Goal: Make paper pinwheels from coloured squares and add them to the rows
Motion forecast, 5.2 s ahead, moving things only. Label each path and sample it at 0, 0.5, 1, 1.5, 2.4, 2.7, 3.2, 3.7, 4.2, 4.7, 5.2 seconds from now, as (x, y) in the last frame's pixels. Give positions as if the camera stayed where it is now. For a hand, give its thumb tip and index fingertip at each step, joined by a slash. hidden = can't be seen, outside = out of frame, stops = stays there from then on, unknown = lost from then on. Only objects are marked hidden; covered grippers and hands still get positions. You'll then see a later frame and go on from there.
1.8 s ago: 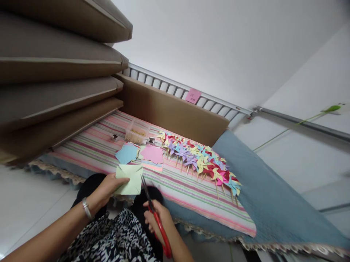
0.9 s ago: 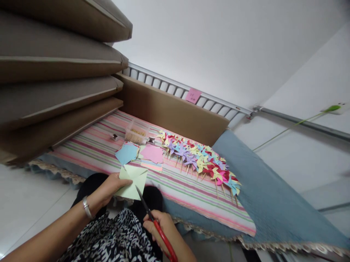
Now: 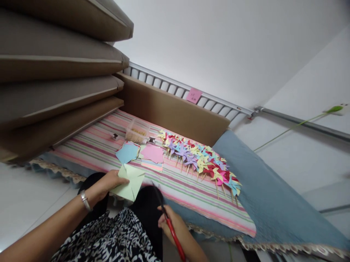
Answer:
light green paper square (pinwheel): (129, 181) (137, 196) (135, 183) (132, 181) (134, 182) (133, 182) (127, 176) (119, 171) (121, 167) (131, 175) (130, 176)
red-handled scissors: (168, 220) (155, 192) (155, 192) (158, 219) (157, 220) (158, 220) (155, 221) (155, 169) (154, 158) stops
left hand: (131, 182)/(132, 181) (139, 192)/(141, 193) (139, 182)/(140, 180) (135, 181)/(135, 178) (136, 182)/(136, 180) (137, 182)/(136, 180) (129, 176)/(129, 174) (122, 171)/(123, 172) (123, 166)/(126, 165) (131, 177)/(130, 179) unknown
right hand: (160, 223)/(156, 208) (148, 194)/(148, 183) (147, 189)/(150, 181) (148, 221)/(146, 218) (146, 223)/(146, 222) (147, 223)/(146, 223) (155, 224)/(148, 224) (156, 170)/(155, 164) (145, 159)/(144, 159) (138, 166)/(138, 159) (137, 169)/(135, 163)

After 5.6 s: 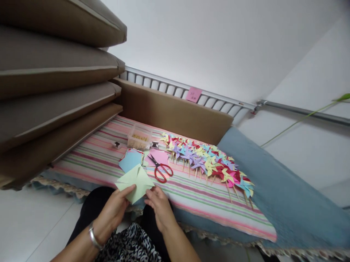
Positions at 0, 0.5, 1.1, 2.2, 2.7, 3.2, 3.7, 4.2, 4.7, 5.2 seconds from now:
light green paper square (pinwheel): (136, 183) (149, 194) (143, 189) (142, 186) (141, 188) (144, 189) (144, 191) (143, 192) (147, 201) (148, 198)
left hand: (137, 184)/(139, 179) (138, 189)/(143, 189) (145, 187)/(145, 182) (144, 186)/(143, 182) (146, 187)/(145, 183) (148, 192)/(147, 186) (149, 192)/(147, 190) (148, 195)/(146, 190) (149, 199)/(150, 194) (150, 199)/(150, 199)
right hand: (148, 188)/(148, 183) (157, 189)/(154, 186) (150, 183)/(151, 175) (147, 208)/(140, 197) (144, 208)/(139, 204) (147, 199)/(145, 203) (148, 196)/(148, 199) (149, 196)/(149, 197) (148, 201)/(150, 186) (150, 196)/(152, 185)

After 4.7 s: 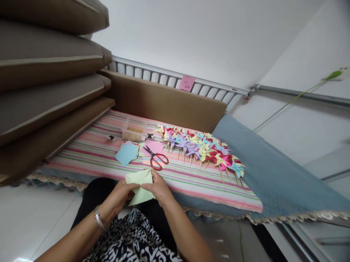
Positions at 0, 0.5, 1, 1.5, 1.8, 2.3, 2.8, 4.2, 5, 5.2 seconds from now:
left hand: (141, 184)/(143, 179) (142, 184)/(143, 184) (138, 182)/(139, 182) (140, 185)/(141, 185) (142, 187)/(143, 187) (143, 188)/(143, 188) (141, 191)/(143, 190) (140, 180)/(141, 181) stops
right hand: (141, 186)/(143, 173) (143, 182)/(145, 172) (151, 198)/(141, 188) (148, 193)/(142, 192) (144, 190)/(141, 191) (145, 189)/(143, 191) (147, 185)/(149, 172) (147, 180)/(150, 171) (149, 192)/(143, 192) (149, 191)/(142, 192)

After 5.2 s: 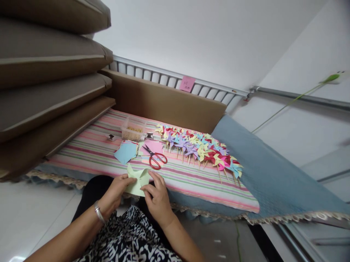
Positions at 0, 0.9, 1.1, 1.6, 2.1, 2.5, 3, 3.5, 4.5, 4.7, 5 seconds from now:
light green paper square (pinwheel): (137, 180) (139, 184) (139, 184) (141, 190) (144, 189) (142, 183) (134, 179) (134, 180) (137, 184) stops
left hand: (138, 179)/(139, 177) (142, 186)/(143, 184) (143, 186)/(144, 185) (142, 190)/(143, 189) (143, 187)/(142, 180) (146, 182)/(147, 180) (137, 177)/(136, 177) (137, 179)/(135, 180) (141, 184)/(141, 184) stops
right hand: (148, 189)/(141, 190) (145, 188)/(144, 189) (145, 187)/(144, 188) (146, 188)/(146, 174) (145, 188)/(143, 178) (143, 182)/(144, 173) (146, 194)/(144, 178) (146, 191)/(139, 186) (142, 187)/(141, 188) stops

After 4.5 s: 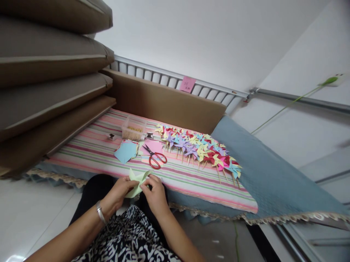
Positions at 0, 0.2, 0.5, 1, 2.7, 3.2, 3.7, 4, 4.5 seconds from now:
light green paper square (pinwheel): (137, 183) (137, 183) (137, 183) (136, 182) hidden hidden (114, 125) (115, 125) (119, 127)
right hand: (142, 185)/(141, 187) (142, 185)/(142, 187) (143, 185)/(142, 186) (142, 184)/(141, 185) (153, 144)/(151, 144) (149, 137)/(151, 136) (148, 137)/(150, 136) (148, 135)/(150, 134) (150, 133)/(150, 135)

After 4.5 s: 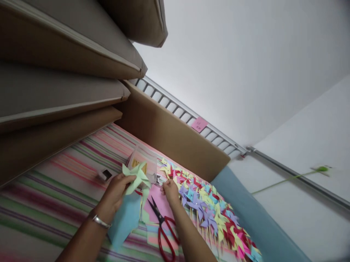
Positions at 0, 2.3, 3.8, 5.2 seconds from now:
light green paper square (pinwheel): (136, 177) (163, 197) (166, 203) (168, 206)
small metal pin: (166, 180) (177, 203) (168, 206) (171, 206)
left hand: (139, 177)/(139, 176) (165, 198)/(162, 198) (171, 203)/(170, 200) (175, 206)/(173, 203)
right hand: (163, 181)/(163, 183) (178, 205)/(178, 205) (170, 208)/(168, 208) (171, 207)/(171, 209)

